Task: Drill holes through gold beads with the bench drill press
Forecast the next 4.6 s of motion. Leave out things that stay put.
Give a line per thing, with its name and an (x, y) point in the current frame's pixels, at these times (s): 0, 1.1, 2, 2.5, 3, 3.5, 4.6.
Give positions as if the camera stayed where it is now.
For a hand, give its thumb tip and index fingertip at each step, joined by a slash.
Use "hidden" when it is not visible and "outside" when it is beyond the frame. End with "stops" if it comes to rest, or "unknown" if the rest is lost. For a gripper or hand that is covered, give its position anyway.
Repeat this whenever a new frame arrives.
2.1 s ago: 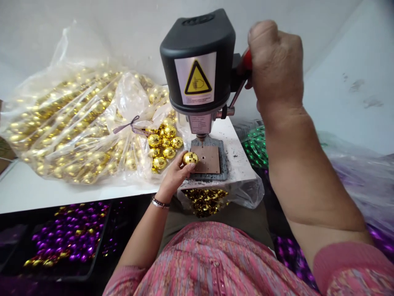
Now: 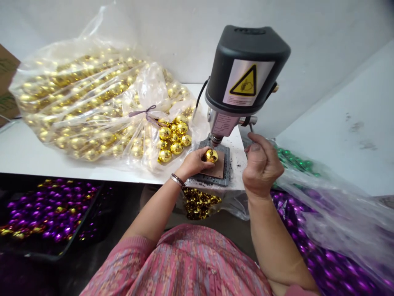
drill press feed lever with red knob: (254, 145) (267, 144) (263, 146) (281, 77) (273, 106) (264, 135) (277, 124)
shiny gold bead: hidden hidden (203, 155) (203, 154) (210, 155) (211, 156) (209, 159)
left hand: (213, 165)/(212, 149) (179, 148)/(175, 143) (204, 161)/(200, 147) (207, 157)/(205, 150) (211, 161)/(211, 150) (212, 163)/(212, 148) (211, 168)/(210, 156)
right hand: (254, 146)/(247, 135) (279, 122)/(251, 127) (276, 126)/(250, 128) (311, 42)/(276, 80) unknown

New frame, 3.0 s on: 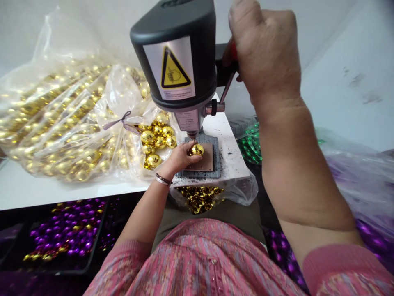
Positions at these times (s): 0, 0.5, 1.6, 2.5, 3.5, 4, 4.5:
drill press feed lever with red knob: (230, 89) (226, 125) (235, 111) (232, 118) (234, 74) (234, 55) (227, 120)
shiny gold bead: (171, 141) (171, 141) (171, 141) (170, 142) (190, 151) (198, 151) (198, 151)
left hand: (199, 157)/(198, 144) (200, 159)/(198, 143) (199, 164)/(197, 152) (174, 148)/(167, 135) (193, 157)/(188, 147) (198, 159)/(197, 145) (200, 159)/(199, 145)

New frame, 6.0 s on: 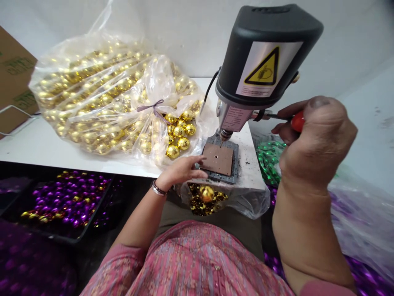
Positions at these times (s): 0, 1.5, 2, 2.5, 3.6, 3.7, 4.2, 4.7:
drill press feed lever with red knob: (297, 123) hidden hidden (272, 137) (303, 114) (302, 115) (298, 121) (302, 112)
shiny gold bead: hidden (210, 150) (217, 152) (218, 152) (210, 180) (206, 196) hidden hidden
shiny gold bead: (183, 144) (183, 144) (183, 144) (183, 144) (183, 144) (184, 143) (189, 141) (210, 150)
left hand: (204, 172)/(204, 158) (216, 153)/(213, 149) (220, 159)/(218, 144) (221, 160)/(219, 144) (207, 171)/(207, 156) (195, 153)/(194, 143) (191, 146)/(189, 136) (214, 152)/(213, 150)

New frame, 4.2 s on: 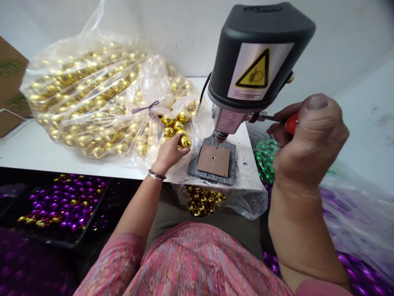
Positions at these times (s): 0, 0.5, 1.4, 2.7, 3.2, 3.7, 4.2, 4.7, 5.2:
drill press feed lever with red knob: (291, 124) (295, 115) (289, 128) (292, 126) (287, 130) (284, 134) (284, 135) (283, 134) (273, 146)
shiny gold bead: (185, 142) (207, 151) (214, 152) (213, 166) hidden hidden hidden hidden hidden
shiny gold bead: (169, 153) (169, 153) (169, 153) (169, 153) (168, 151) (193, 150) (207, 151) (210, 151) (215, 153)
left hand: (188, 148)/(186, 137) (211, 153)/(210, 151) (219, 159)/(216, 151) (218, 173)/(214, 161) (170, 154)/(168, 150) (191, 152)/(193, 139) (212, 155)/(210, 150) (215, 156)/(212, 147) (217, 161)/(215, 147)
right hand: (324, 91)/(279, 121) (327, 80)/(279, 113) (308, 102)/(280, 129) (320, 96)/(277, 119) (310, 107)/(274, 124) (304, 115)/(272, 128) (304, 114)/(273, 132) (306, 114)/(268, 127) (282, 133)/(264, 143)

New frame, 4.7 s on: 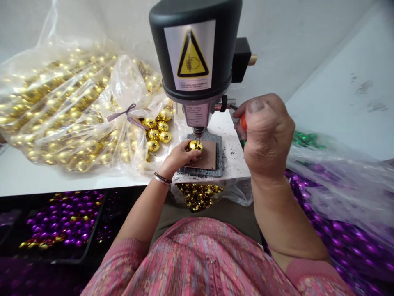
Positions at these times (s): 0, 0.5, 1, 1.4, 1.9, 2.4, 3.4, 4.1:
drill press feed lever with red knob: (244, 122) (239, 135) (236, 141) (228, 146) (253, 110) (250, 110) (251, 46) (252, 50)
shiny gold bead: (195, 147) (200, 148) (201, 149) (200, 149) (192, 172) hidden hidden hidden
shiny gold bead: hidden hidden hidden hidden hidden (167, 136) (192, 148) (201, 149)
left hand: (200, 152)/(198, 143) (203, 156)/(200, 142) (204, 156)/(202, 144) (205, 157)/(203, 145) (195, 181)/(196, 162) (169, 140)/(164, 134) (195, 153)/(192, 144) (204, 156)/(203, 142)
right hand: (255, 98)/(232, 117) (243, 121)/(233, 133) (235, 139)/(226, 139) (232, 145)/(225, 141) (267, 81)/(242, 105) (268, 76)/(240, 109) outside/(253, 39) (268, 0)/(259, 51)

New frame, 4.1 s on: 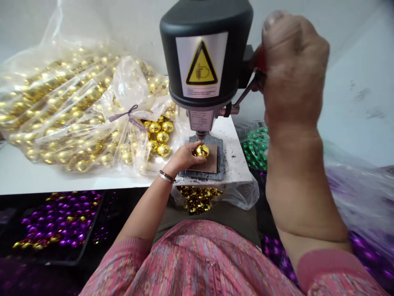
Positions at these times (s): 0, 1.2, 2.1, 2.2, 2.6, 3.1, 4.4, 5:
drill press feed lever with red knob: (260, 59) (231, 151) (255, 122) (255, 122) (252, 126) (250, 130) (242, 133) (237, 145)
shiny gold bead: (163, 150) (163, 150) (163, 152) (163, 150) (170, 148) (174, 146) (202, 153) (200, 154)
left hand: (205, 159)/(204, 145) (206, 160)/(206, 147) (160, 149)/(162, 149) (164, 149)/(163, 151) (175, 150)/(165, 143) (178, 146)/(177, 142) (204, 160)/(202, 142) (205, 160)/(202, 144)
right hand: (278, 12)/(267, 60) (237, 147)/(225, 147) (275, 83)/(243, 117) (273, 85)/(243, 117) (268, 95)/(241, 122) (267, 99)/(239, 125) (246, 126)/(236, 143) (237, 147)/(228, 146)

